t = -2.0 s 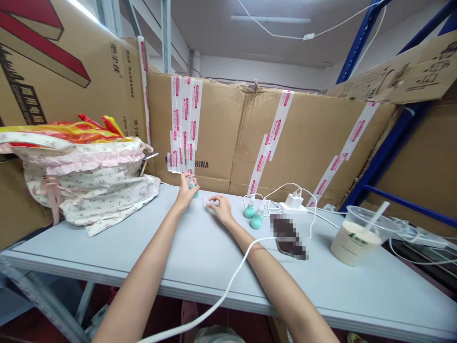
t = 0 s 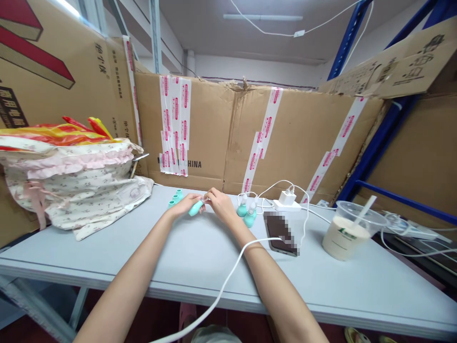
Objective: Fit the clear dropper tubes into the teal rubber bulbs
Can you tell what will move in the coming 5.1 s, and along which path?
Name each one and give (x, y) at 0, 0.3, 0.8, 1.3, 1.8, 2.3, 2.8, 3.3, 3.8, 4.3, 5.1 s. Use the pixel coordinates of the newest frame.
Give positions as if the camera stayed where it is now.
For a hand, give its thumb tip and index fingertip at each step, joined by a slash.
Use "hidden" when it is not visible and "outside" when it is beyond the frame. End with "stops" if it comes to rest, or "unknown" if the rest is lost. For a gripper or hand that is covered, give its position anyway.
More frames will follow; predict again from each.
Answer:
teal bulb with clear top: (196, 207) (197, 207) (197, 204) (179, 190) (177, 188) (178, 189) (189, 197) (192, 185) (167, 178) (178, 187) (169, 191)
left hand: (206, 197)/(205, 206) (207, 198)/(204, 207) (205, 195)/(205, 204) (182, 177)/(188, 175) (178, 177)/(184, 174) (179, 177)/(185, 175) (198, 191)/(197, 182) (191, 186)/(194, 186) (172, 175)/(170, 175) (182, 182)/(184, 182) (143, 194)/(150, 191)
right hand: (206, 200)/(206, 199) (207, 201)/(206, 202) (209, 193)/(207, 195) (202, 193)/(202, 194) (192, 203)/(192, 202) (189, 204)/(191, 204) (195, 186)/(194, 183) (197, 186)/(195, 182) (186, 211)/(185, 206) (185, 191)/(185, 179) (165, 186)/(169, 184)

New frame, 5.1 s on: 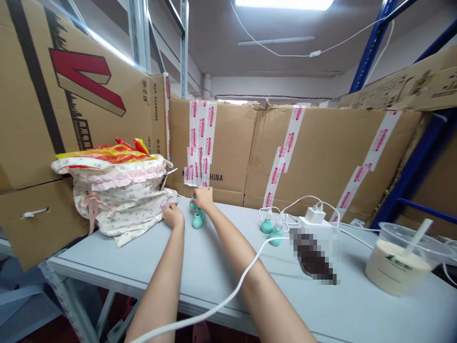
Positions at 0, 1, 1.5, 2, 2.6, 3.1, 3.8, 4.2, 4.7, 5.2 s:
teal bulb with clear top: (266, 225) (266, 225) (267, 224) (236, 214) (235, 214) (234, 217) (232, 219) stops
left hand: (171, 206)/(176, 203) (177, 201)/(182, 201) (186, 194)/(191, 196) (237, 218)/(235, 202) (248, 216)/(245, 209) (244, 216)/(245, 210) (234, 217)/(240, 212) (233, 218)/(238, 212) (229, 219)/(237, 213) (230, 220)/(239, 215)
right hand: (190, 199)/(193, 196) (189, 200)/(194, 191) (268, 208)/(267, 205) (243, 211)/(240, 208) (253, 208)/(246, 205) (250, 212)/(247, 206) (248, 216)/(244, 215) stops

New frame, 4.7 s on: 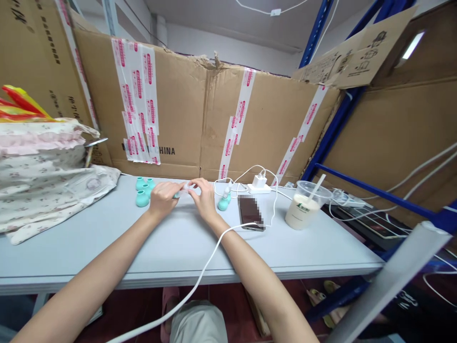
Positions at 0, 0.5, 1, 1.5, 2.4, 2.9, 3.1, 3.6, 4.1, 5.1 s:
teal bulb with clear top: (179, 193) (179, 194) (182, 193) (132, 169) (136, 174) (135, 174) (135, 174) (136, 174) (136, 174) (153, 178)
left hand: (176, 192)/(185, 185) (177, 192)/(187, 186) (178, 193)/(188, 187) (139, 163)/(136, 161) (138, 169)/(134, 168) (139, 169)/(135, 169) (139, 169)/(135, 169) (140, 170)/(136, 170) (140, 170)/(135, 170) (158, 177)/(156, 178)
right hand: (191, 187)/(188, 186) (191, 186)/(192, 187) (193, 186)/(194, 187) (186, 189)/(187, 189) (166, 187)/(166, 186) (167, 191)/(168, 190) (168, 191)/(168, 190) (168, 186)/(168, 186) (166, 189)/(165, 192) (159, 171)/(158, 170)

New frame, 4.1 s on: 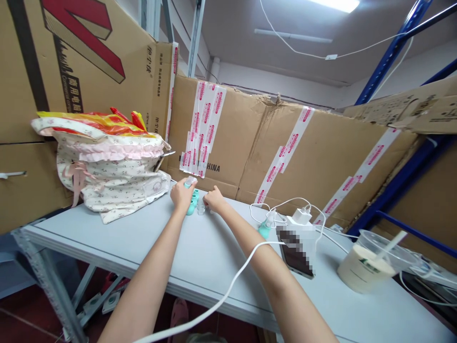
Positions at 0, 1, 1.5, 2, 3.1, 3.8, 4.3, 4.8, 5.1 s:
teal bulb with clear top: (189, 184) (202, 191) (202, 189) (198, 190) (217, 210) (215, 210) (203, 193) (195, 189) (195, 189)
left hand: (195, 182)/(190, 181) (209, 192)/(205, 192) (215, 192)/(213, 189) (197, 173)/(203, 183) (226, 194)/(224, 207) (227, 196)/(224, 208) (205, 177)/(210, 187) (192, 172)/(201, 182) (191, 173)/(200, 182)
right hand: (209, 203)/(207, 205) (211, 187)/(209, 184) (221, 204)/(218, 201) (213, 213)/(215, 214) (228, 203)/(226, 202) (229, 200)/(226, 203) (236, 190)/(235, 193) (208, 205)/(208, 205) (205, 211)/(205, 209)

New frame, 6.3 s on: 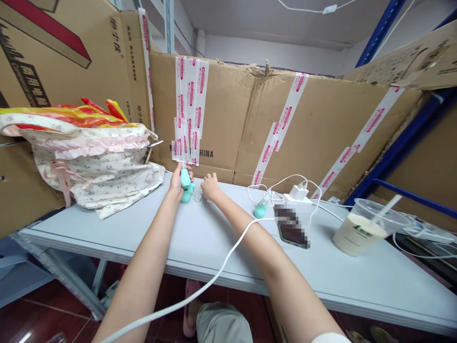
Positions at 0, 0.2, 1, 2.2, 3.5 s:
teal bulb with clear top: (186, 177) (185, 177) hidden hidden (213, 182)
right hand: (204, 190)/(203, 188) (204, 190)/(203, 189) (202, 201)/(202, 197) (194, 196)/(196, 193) (220, 179)/(218, 174)

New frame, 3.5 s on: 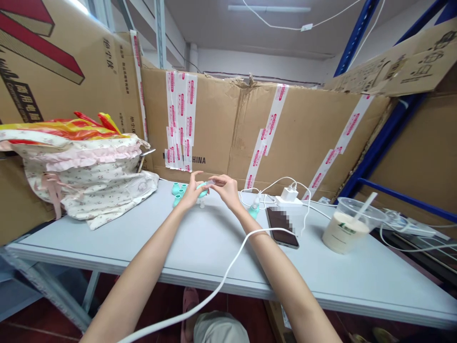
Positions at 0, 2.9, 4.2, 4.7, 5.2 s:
teal bulb with clear top: (253, 212) (239, 207) (212, 193) stops
right hand: (210, 185)/(208, 180) (245, 200)/(243, 195) (225, 189)/(223, 188) (224, 193)/(222, 193) (224, 193)/(222, 194)

